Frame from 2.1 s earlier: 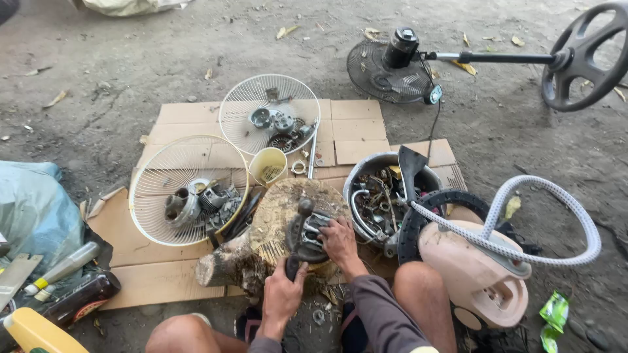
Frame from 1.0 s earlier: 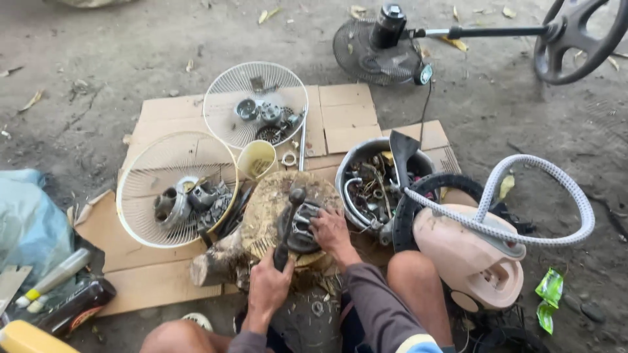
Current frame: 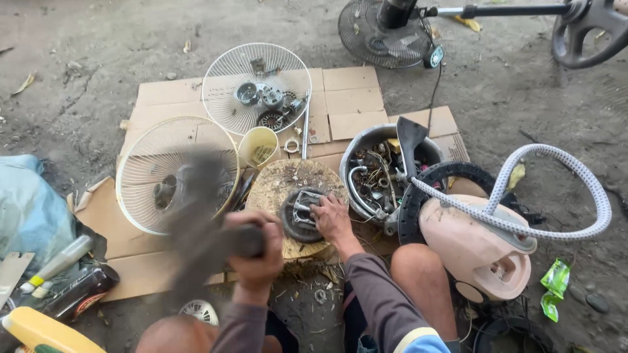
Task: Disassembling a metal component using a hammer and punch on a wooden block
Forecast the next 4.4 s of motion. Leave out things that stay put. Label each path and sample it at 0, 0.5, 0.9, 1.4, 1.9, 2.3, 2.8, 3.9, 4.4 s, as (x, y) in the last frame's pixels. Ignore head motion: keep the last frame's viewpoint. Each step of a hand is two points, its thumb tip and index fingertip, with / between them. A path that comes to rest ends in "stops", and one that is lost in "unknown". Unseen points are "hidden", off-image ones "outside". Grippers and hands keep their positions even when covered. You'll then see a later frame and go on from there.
black-handled ball-peen hammer: (208, 238) (289, 217) (283, 218) (283, 225) (287, 235) (127, 255) (293, 229) (179, 279) (292, 210)
silver ribbed metal component: (307, 209) (310, 203) (304, 201) (307, 227) (310, 217) (308, 217) (311, 211) (313, 207) (312, 204)
round dark iron weight plate: (304, 216) (304, 216) (304, 203) (306, 231) (311, 216) stops
left hand: (278, 224)/(262, 222) (295, 246)/(290, 252) (289, 250)/(285, 259) (290, 254)/(285, 263) (291, 261)/(284, 273) (253, 242)/(237, 234) (298, 257)/(294, 249) (209, 266)/(183, 233) (296, 228)/(296, 229)
right hand: (312, 210)/(316, 210) (312, 205)/(314, 204) (304, 201)/(303, 168) (307, 230)/(303, 198) (310, 220)/(313, 215) (311, 220)/(314, 216) (316, 216)/(318, 215) (316, 211)/(319, 207) (314, 211)/(318, 209)

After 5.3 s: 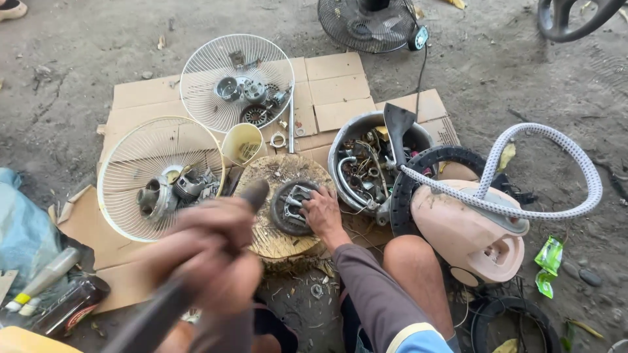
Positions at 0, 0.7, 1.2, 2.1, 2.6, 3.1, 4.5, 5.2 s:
black-handled ball-peen hammer: (167, 304) (259, 255) (261, 252) (261, 249) (270, 237) (261, 217) (224, 262) (260, 240)
silver ribbed metal component: (298, 204) (299, 198) (304, 222) (304, 222) (305, 222) (304, 219) stops
round dark iron weight plate: (294, 209) (295, 198) (297, 228) (294, 233) stops
left hand: (186, 270)/(197, 248) (267, 263)/(271, 277) (268, 263)/(271, 274) (267, 261)/(272, 273) (279, 252)/(282, 260) (280, 232)/(283, 237) (277, 246)/(272, 242) (270, 254)/(270, 265)
right hand: (301, 209)/(305, 206) (293, 204)/(295, 167) (296, 219)/(308, 192) (310, 219)/(307, 217) (310, 223)/(312, 219) (308, 223)/(310, 216) (305, 220)/(308, 215) (300, 238)/(302, 209)

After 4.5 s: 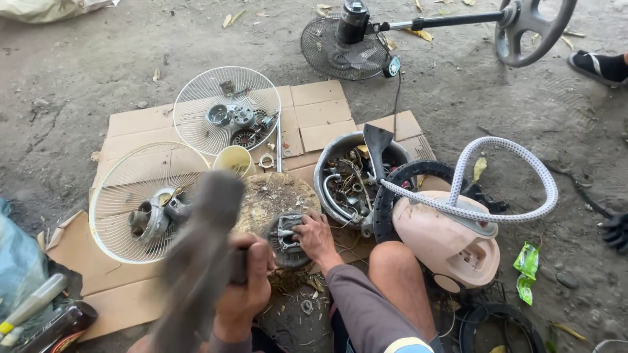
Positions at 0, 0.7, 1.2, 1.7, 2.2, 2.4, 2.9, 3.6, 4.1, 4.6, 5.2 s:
black-handled ball-peen hammer: (216, 263) (249, 254) (253, 249) (270, 250) (176, 304) (268, 241) (264, 248) (176, 274) (264, 254) (247, 266) (243, 271)
left hand: (265, 247)/(260, 243) (259, 267)/(260, 278) (264, 264)/(263, 270) (273, 267)/(271, 271) (250, 254)/(259, 256) (273, 255)/(271, 263) (272, 260)/(272, 267) (241, 246)/(241, 241) (272, 270)/(269, 279) (256, 275)/(261, 284) (251, 278)/(256, 288)
right hand: (293, 234)/(296, 229) (289, 251)/(290, 222) (288, 253)/(290, 219) (296, 230)/(297, 225) (292, 232)/(295, 229) (293, 228)/(295, 225) (292, 230)/(295, 226) (291, 230)/(294, 228) (291, 226)/(291, 227) (292, 253)/(281, 212) (301, 244)/(300, 220)

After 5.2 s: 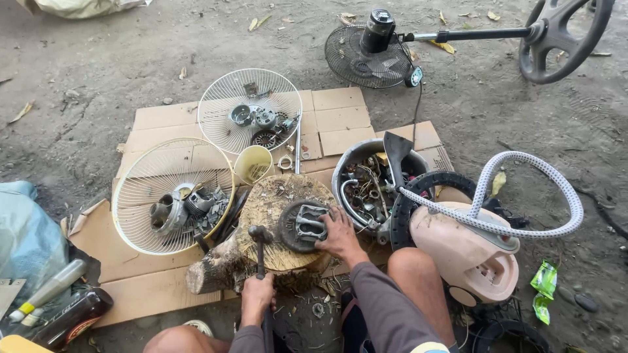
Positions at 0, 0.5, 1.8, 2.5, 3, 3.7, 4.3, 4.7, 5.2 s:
black-handled ball-peen hammer: (261, 268) (253, 267) (261, 265) (267, 260) (311, 258) (307, 245) (233, 269) (304, 262) (251, 311)
silver ribbed metal component: (311, 223) (312, 229) (312, 227) (324, 232) (327, 235) (327, 237) (326, 232) stops
left hand: (268, 275)/(273, 285) (261, 271)/(265, 280) (267, 274)/(274, 284) (275, 268)/(279, 282) (311, 273)/(312, 278) (312, 261)/(313, 261) (300, 246)/(299, 239) (303, 270)/(303, 274) (314, 264)/(310, 274)
right hand: (319, 245)/(319, 221) (316, 256)/(316, 229) (319, 250)/(322, 221) (338, 216)/(349, 220) (342, 221)/(341, 230) (344, 223)/(344, 235) (345, 220)/(341, 234) (343, 214)/(341, 230) (342, 221)/(342, 234)

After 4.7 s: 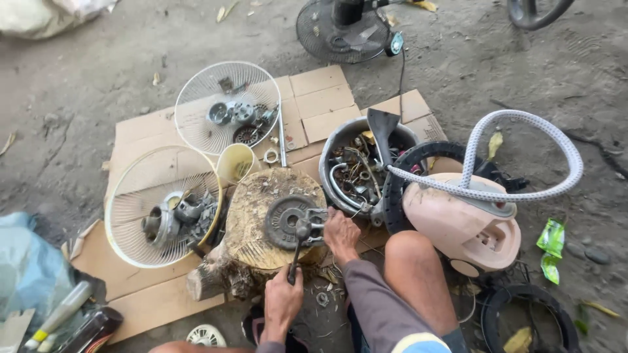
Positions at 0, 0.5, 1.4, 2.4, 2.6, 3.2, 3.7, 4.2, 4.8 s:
black-handled ball-peen hammer: (296, 255) (226, 318) (264, 240) (279, 250) (279, 250) (279, 250) (279, 250) (268, 232) (308, 238)
silver ribbed metal component: (316, 226) (314, 225) (313, 217) (338, 217) (336, 216) (315, 227) (314, 227) (311, 226) (308, 219)
left hand: (295, 264)/(296, 268) (280, 264)/(282, 273) (272, 253)/(270, 256) (321, 228)/(320, 216) (315, 220)/(315, 219) (232, 232)/(231, 233) (247, 243)/(247, 241) (282, 245)/(277, 246) (311, 259)/(309, 252)
right hand: (331, 202)/(332, 218) (332, 209)/(335, 221) (329, 204)/(328, 210) (352, 205)/(351, 211) (351, 207)/(349, 213) (325, 212)/(327, 219) (321, 212)/(329, 218) (321, 208)/(326, 215) (321, 218)/(325, 222)

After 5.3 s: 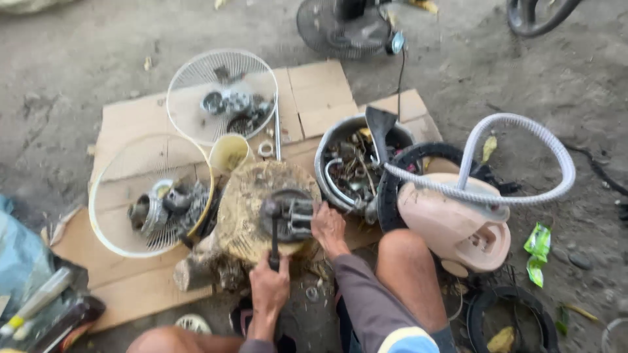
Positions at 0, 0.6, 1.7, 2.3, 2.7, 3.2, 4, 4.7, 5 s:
black-handled ball-peen hammer: (274, 238) (278, 238) (281, 232) (279, 251) (272, 243) (285, 239) (261, 229) (266, 238) (287, 241)
left hand: (286, 259)/(285, 265) (289, 257)/(286, 258) (287, 254)/(283, 255) (283, 249)/(285, 248) (280, 255)/(279, 257) (289, 257)/(290, 255) (275, 250)/(277, 253) (276, 249)/(279, 251) (286, 257)/(289, 254)
right hand: (319, 205)/(322, 213) (308, 224)/(311, 218) (303, 221)/(305, 216) stops

